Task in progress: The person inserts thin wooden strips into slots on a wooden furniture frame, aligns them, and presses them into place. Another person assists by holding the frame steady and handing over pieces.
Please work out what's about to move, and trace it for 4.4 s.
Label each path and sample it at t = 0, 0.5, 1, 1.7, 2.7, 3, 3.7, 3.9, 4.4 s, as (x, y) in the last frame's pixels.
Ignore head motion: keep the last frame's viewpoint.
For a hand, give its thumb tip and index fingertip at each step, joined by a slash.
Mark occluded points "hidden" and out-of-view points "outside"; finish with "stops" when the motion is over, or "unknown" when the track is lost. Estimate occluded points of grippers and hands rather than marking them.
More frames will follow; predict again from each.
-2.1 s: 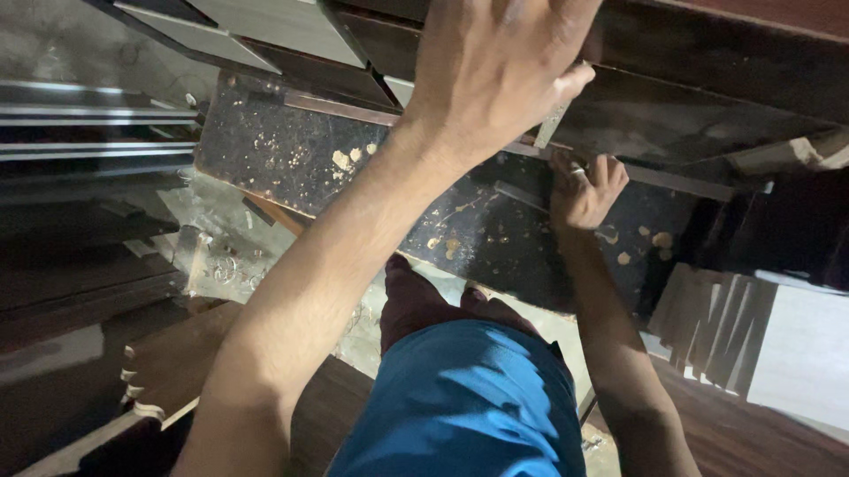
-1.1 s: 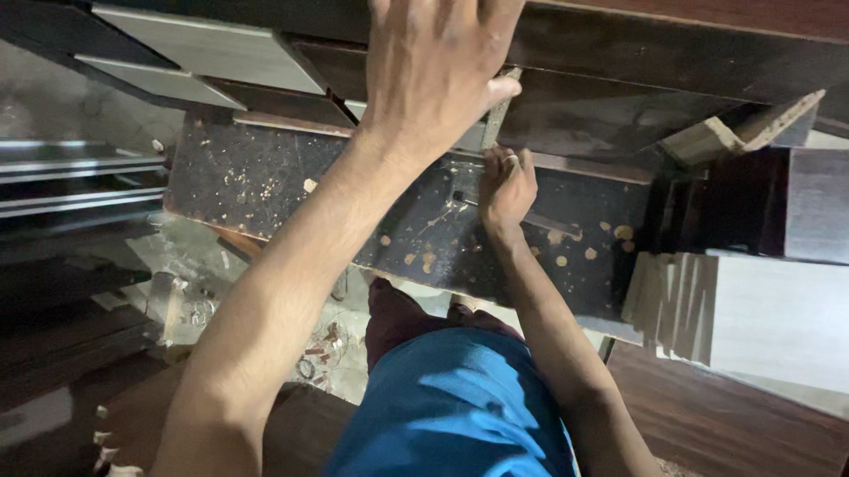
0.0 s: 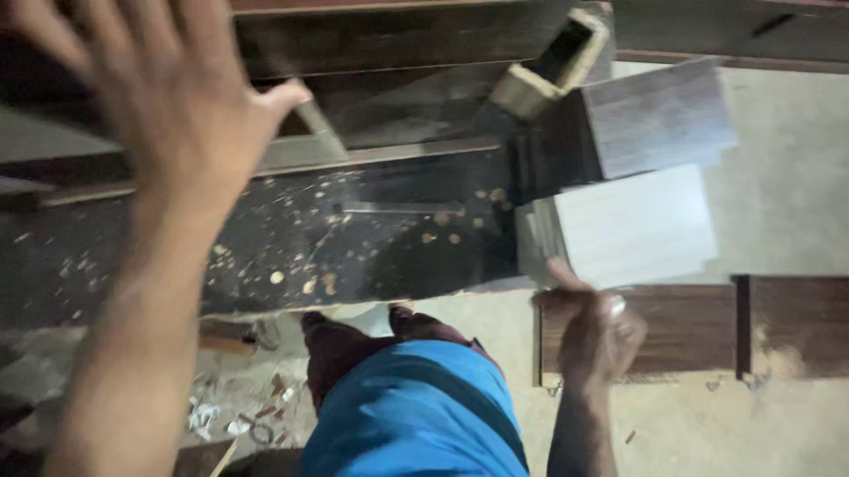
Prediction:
dark brown wood-grain tile: (655, 118) (655, 118) (654, 113) (685, 100) (400, 334) (382, 347) (370, 364) (366, 363) (385, 183)
short thin wooden spacer strip: (318, 125) (327, 121) (314, 127) (304, 132) (285, 145) (291, 159) (303, 155) stops
left hand: (277, 98)/outside (273, 84)/outside (273, 84)/outside (273, 84)/outside (273, 82)/outside (299, 89)/outside (310, 100)/outside (313, 101)/outside (300, 91)/outside
right hand: (609, 302)/(561, 309) (737, 133)/(725, 152) (715, 122)/(719, 138) (751, 124)/(731, 135) (519, 211)/(517, 209) (443, 279)/(442, 238) (444, 329)/(464, 256) (441, 329)/(458, 257) (435, 171)/(432, 153)

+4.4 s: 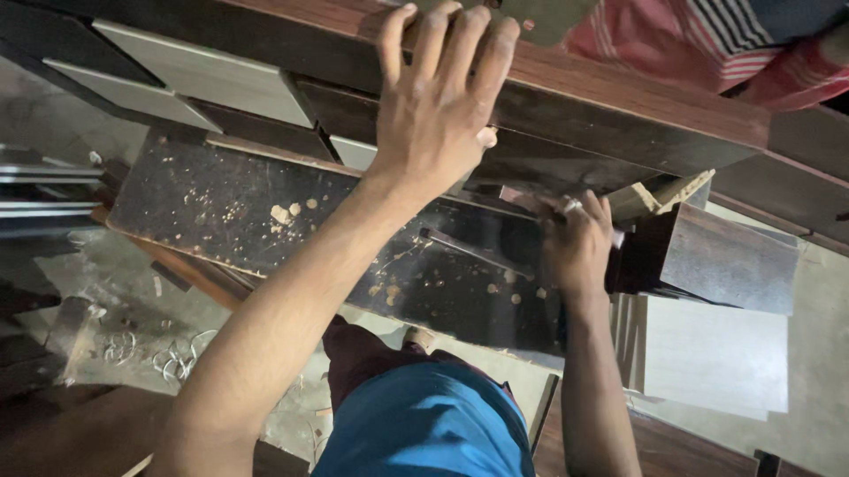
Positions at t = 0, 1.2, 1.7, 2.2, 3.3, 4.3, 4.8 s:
dark brown wood-grain tile: (533, 208) (544, 201) (543, 207) (535, 204) (514, 197) (537, 194) (526, 183)
short thin wooden spacer strip: (470, 168) (503, 173) hidden hidden (514, 213) (540, 196) (535, 185)
left hand: (479, 115)/(502, 32) (516, 130)/(519, 73) unknown
right hand: (546, 215)/(550, 199) (569, 200)/(555, 214) (573, 206)/(610, 207) (569, 206)/(592, 209) (554, 201)/(544, 211) (571, 192)/(606, 198) (561, 202)/(602, 190)

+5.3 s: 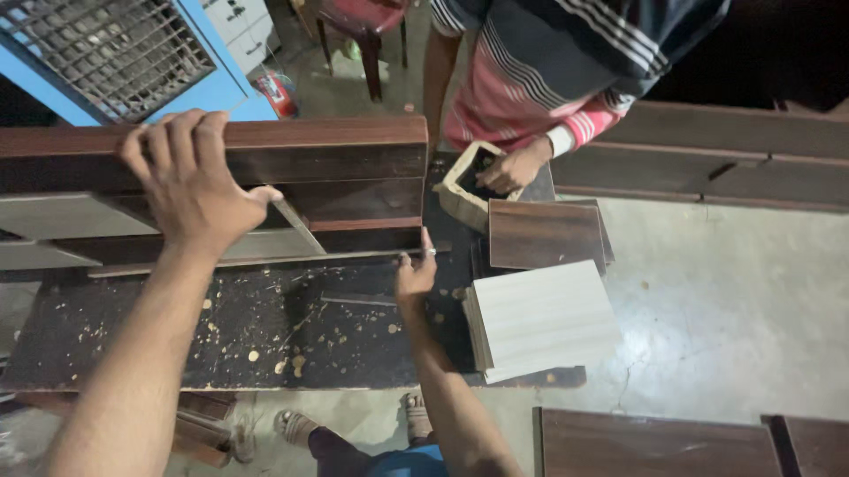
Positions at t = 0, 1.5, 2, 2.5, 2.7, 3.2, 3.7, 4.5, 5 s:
short thin wooden spacer strip: (299, 225) (272, 233) (271, 232) (272, 233) (274, 232) (273, 231) (273, 232) (271, 232) (286, 229)
left hand: (270, 188)/(217, 119) (261, 195)/(202, 121) (260, 194)/(200, 121) (260, 195)/(205, 122) (261, 193)/(208, 122) (263, 193)/(205, 120) (261, 196)/(202, 118) (261, 197)/(214, 114) (268, 198)/(214, 119)
right hand: (403, 249)/(425, 220) (392, 259)/(411, 231) (394, 254)/(410, 225) (397, 251)/(411, 226) (396, 262)/(413, 233) (398, 257)/(413, 229) (394, 265)/(411, 236) (394, 269)/(415, 243) (406, 250)/(444, 230)

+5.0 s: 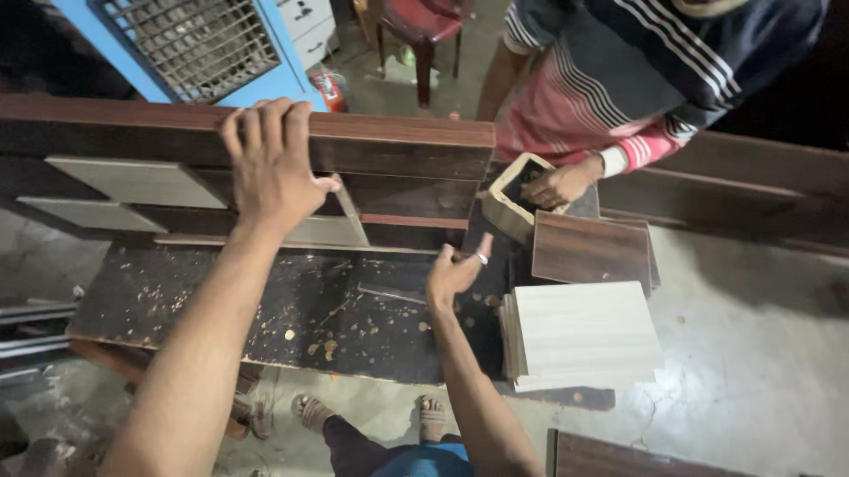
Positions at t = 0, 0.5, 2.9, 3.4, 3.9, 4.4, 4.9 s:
dark brown wood-grain tile: (413, 233) (413, 234) (409, 205) (408, 218) (409, 224) (408, 233) (403, 231)
short thin wooden spacer strip: (352, 212) (357, 211) (347, 183) (346, 191) (347, 191) (349, 194) (337, 196)
left hand: (337, 182)/(305, 105) (334, 175)/(304, 110) (339, 162)/(316, 82) (326, 156)/(299, 88) (329, 158)/(300, 81) (326, 165)/(299, 92) (323, 169)/(297, 89)
right hand: (450, 249)/(489, 233) (441, 250)/(471, 226) unknown

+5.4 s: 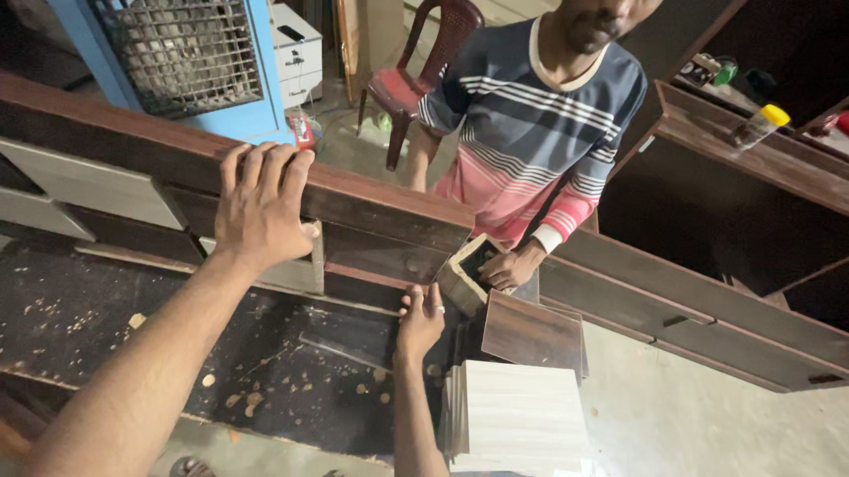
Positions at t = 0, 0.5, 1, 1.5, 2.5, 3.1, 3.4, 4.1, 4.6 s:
dark brown wood-grain tile: (370, 290) (374, 290) (371, 291) (367, 293) (378, 295) (379, 293) (378, 294) (384, 287) (400, 269)
short thin wooden spacer strip: (318, 260) (318, 260) (315, 264) (308, 267) (325, 265) (325, 263) (323, 263) (336, 260) (343, 260)
left hand: (311, 227)/(308, 153) (311, 225)/(307, 154) (309, 228)/(303, 155) (305, 227)/(305, 156) (317, 231)/(316, 163) (315, 228)/(315, 159) (316, 229)/(314, 159) (321, 224)/(323, 160) (328, 228)/(321, 161)
right hand: (417, 288)/(430, 280) (421, 286)/(426, 290) (420, 287)/(425, 295) (421, 292)/(419, 301) (426, 295)/(424, 306) (421, 296)/(428, 291) (398, 307)/(426, 296) (408, 295)/(433, 290) (424, 272)/(452, 270)

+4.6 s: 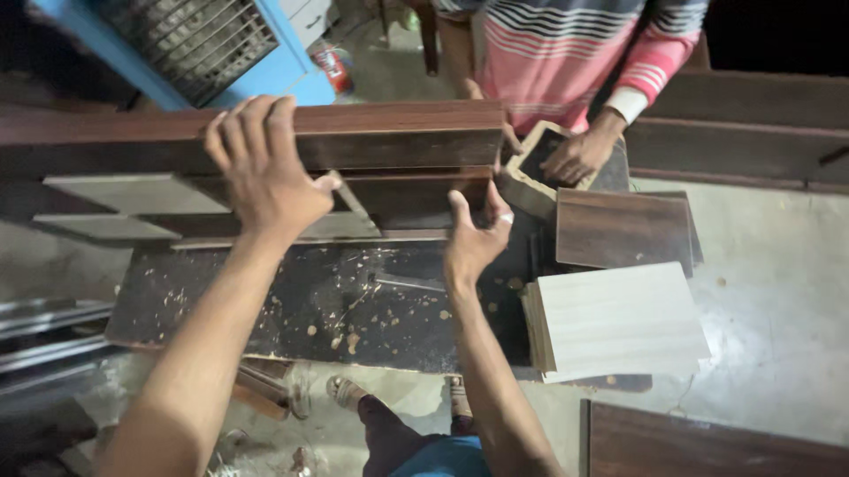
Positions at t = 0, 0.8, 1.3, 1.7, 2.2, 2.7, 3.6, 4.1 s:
dark brown wood-grain tile: (424, 199) (414, 199) (412, 331) (390, 363) (312, 324) stops
short thin wooden spacer strip: (356, 205) (348, 206) (322, 215) (323, 222) (324, 231) (384, 260) (451, 293) (469, 329)
left hand: (332, 173)/(287, 99) (324, 174)/(282, 98) (315, 173)/(276, 98) (312, 188)/(280, 113) (302, 182)/(267, 113) (311, 182)/(281, 116) (346, 181)/(310, 124) (341, 190)/(304, 130)
right hand: (456, 194)/(490, 183) (447, 196)/(486, 184) (463, 314)/(466, 314) (439, 318)/(442, 309) (345, 235)/(359, 214) (343, 219)/(353, 213) (487, 261)/(483, 261) (482, 306)/(479, 308)

